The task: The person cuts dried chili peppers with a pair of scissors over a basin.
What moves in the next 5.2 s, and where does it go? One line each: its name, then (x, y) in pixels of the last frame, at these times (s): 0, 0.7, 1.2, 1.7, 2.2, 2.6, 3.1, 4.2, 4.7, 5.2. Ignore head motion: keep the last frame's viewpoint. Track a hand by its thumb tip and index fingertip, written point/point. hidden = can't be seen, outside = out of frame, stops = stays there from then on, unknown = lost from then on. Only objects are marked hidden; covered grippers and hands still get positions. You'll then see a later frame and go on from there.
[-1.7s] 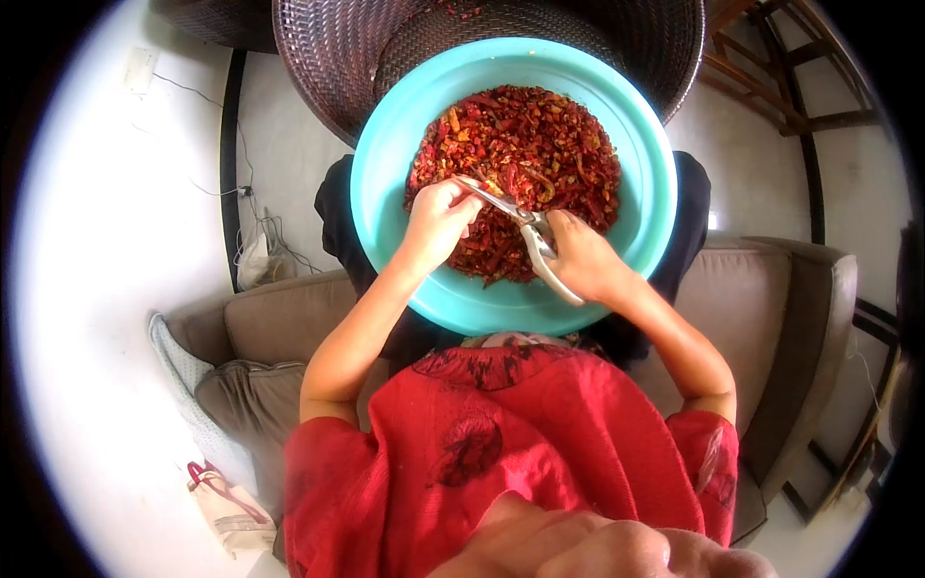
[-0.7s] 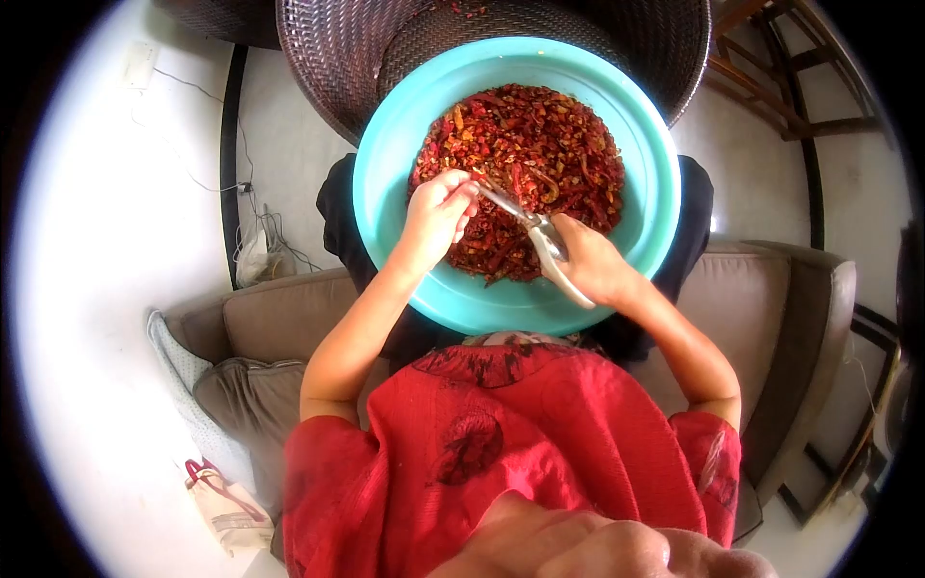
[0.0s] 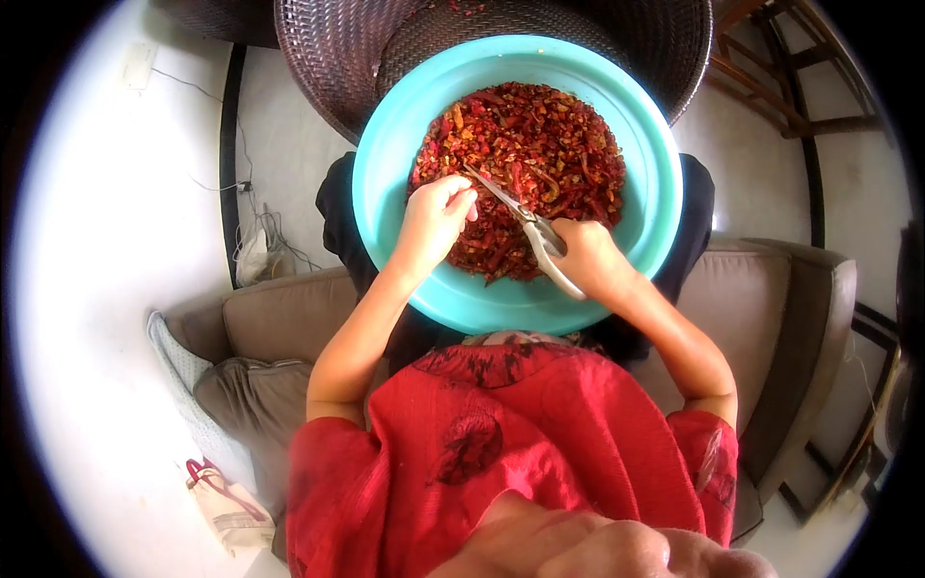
metal scissors with pale handles: (529, 221) (529, 222) (533, 224) (528, 220) (528, 221) (527, 220) (534, 222) (547, 210) (574, 209) (592, 212)
left hand: (472, 194)/(478, 200) (477, 192)/(485, 196) (474, 192)/(478, 202) (477, 193)/(484, 198) (472, 191)/(478, 194) (473, 187)/(479, 188) (470, 186)/(475, 189) (485, 189)/(496, 178) (477, 182)/(475, 172) (479, 183)/(490, 177)
right hand: (538, 243)/(552, 246) (521, 263)/(554, 248) (527, 265)/(553, 249) (528, 256)/(554, 239) (530, 258)/(558, 248) (526, 263)/(554, 240) (532, 263)/(559, 242) (544, 249)/(568, 241) (565, 251)/(584, 249) (577, 256)/(586, 251)

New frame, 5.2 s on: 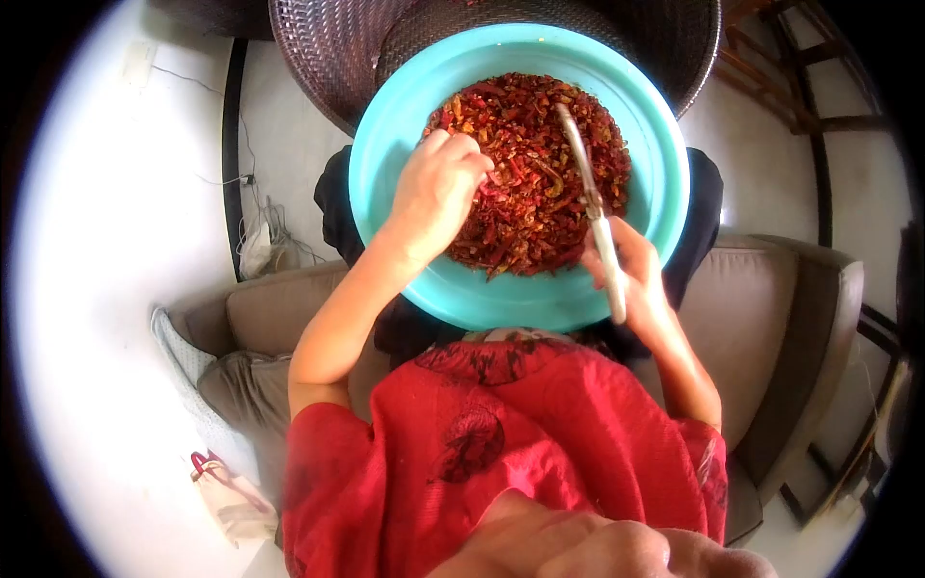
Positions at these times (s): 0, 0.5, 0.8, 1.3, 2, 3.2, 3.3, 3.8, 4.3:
metal scissors with pale handles: (596, 207) (613, 255) (599, 252) (588, 256) (576, 253) (594, 169) (601, 170) (551, 206) (549, 206)
small bunch of dried red chilies: (487, 176) (492, 169) (490, 193) (474, 195) (495, 229) (540, 209) (544, 210) (479, 161) (473, 173)
left hand: (479, 177)/(491, 170) (479, 165)/(486, 165) (476, 195)/(477, 190) (459, 204)/(465, 194) (476, 240)/(483, 234) (532, 220)/(535, 205) (535, 222)/(537, 204) (476, 168)/(480, 164) (486, 178)/(488, 175)
right hand: (580, 253)/(590, 247) (592, 306)/(600, 293) (581, 304)/(591, 294) (570, 307)/(581, 289) (562, 304)/(575, 290) (549, 213)/(566, 198) (550, 212)/(569, 199) (545, 264)/(575, 227) (550, 253)/(582, 233)

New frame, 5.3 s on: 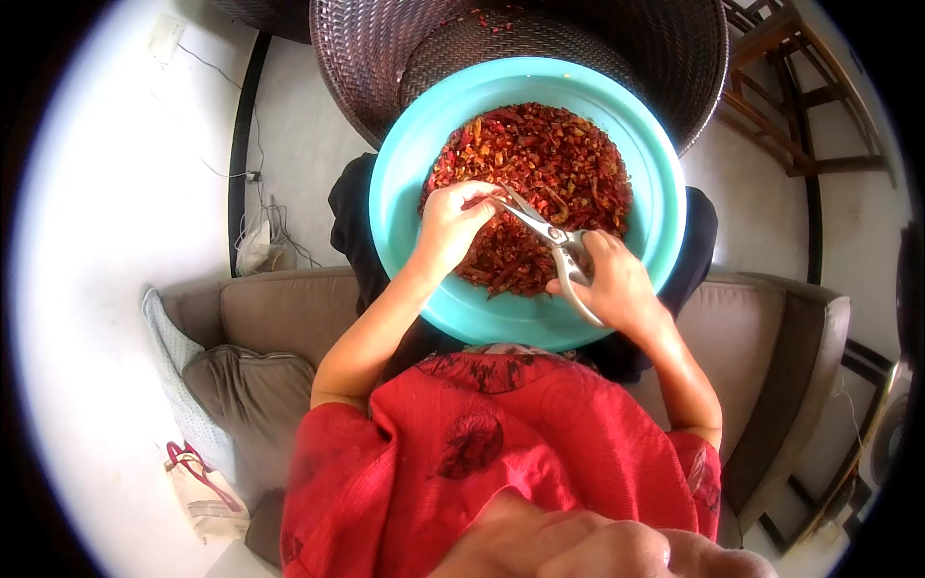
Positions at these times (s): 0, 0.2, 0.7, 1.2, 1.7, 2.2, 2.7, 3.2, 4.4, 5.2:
left hand: (496, 202)/(502, 195) (503, 206)/(508, 197) (503, 206)/(509, 191) (499, 210)/(502, 199) (486, 187)/(488, 177) (490, 193)/(498, 186) (500, 205)/(505, 202) (500, 204)/(505, 199) (503, 209)/(508, 208) (509, 219)/(513, 220)
right hand: (553, 281)/(585, 255) (553, 279)/(583, 257) (560, 267)/(583, 255) (551, 273)/(581, 247) (552, 274)/(584, 239) (549, 269)/(584, 230) (547, 277)/(574, 262) (547, 273)/(574, 254) (561, 272)/(583, 263) (544, 277)/(575, 266)

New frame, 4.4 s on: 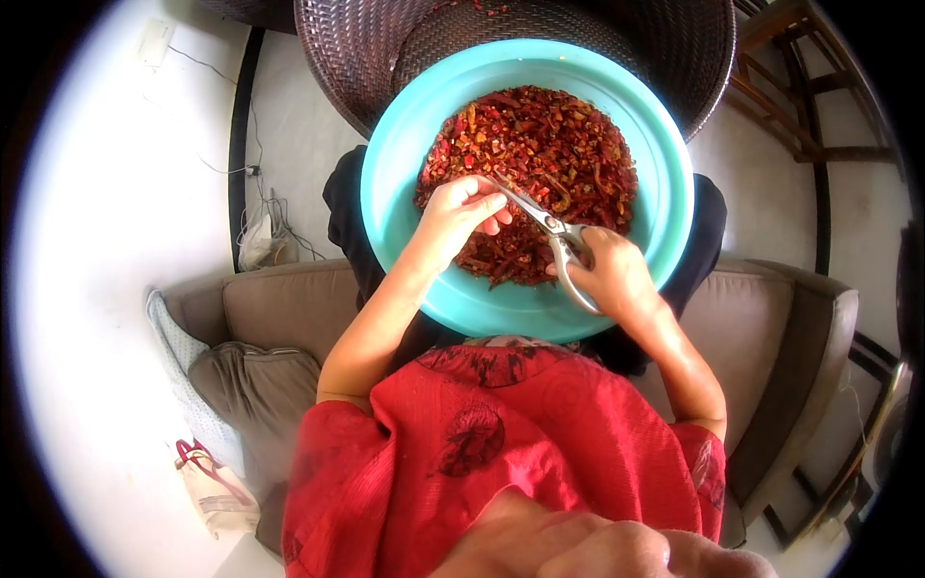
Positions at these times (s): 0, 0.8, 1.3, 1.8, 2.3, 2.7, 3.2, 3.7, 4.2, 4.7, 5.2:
right hand: (563, 264)/(586, 253) (546, 269)/(578, 256) (547, 272)/(579, 240) (546, 267)/(577, 252) (546, 271)/(574, 255) (540, 270)/(573, 240) (540, 269)/(569, 257) (540, 270)/(572, 239) (543, 270)/(571, 254) (536, 275)/(566, 248) (546, 278)/(577, 267)

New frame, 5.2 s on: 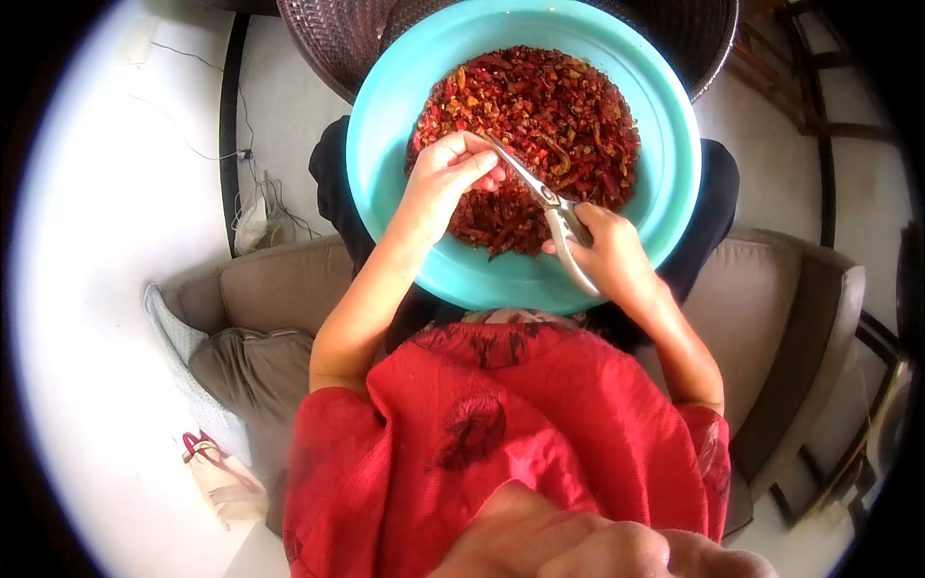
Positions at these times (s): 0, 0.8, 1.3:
metal scissors with pale handles: (551, 201) (639, 249) (631, 244)
left hand: (487, 149)/(493, 151) (512, 206)/(501, 198) (549, 231)/(547, 222)
right hand: (548, 244)/(581, 232) (605, 300)/(621, 277) (605, 291)/(620, 273)

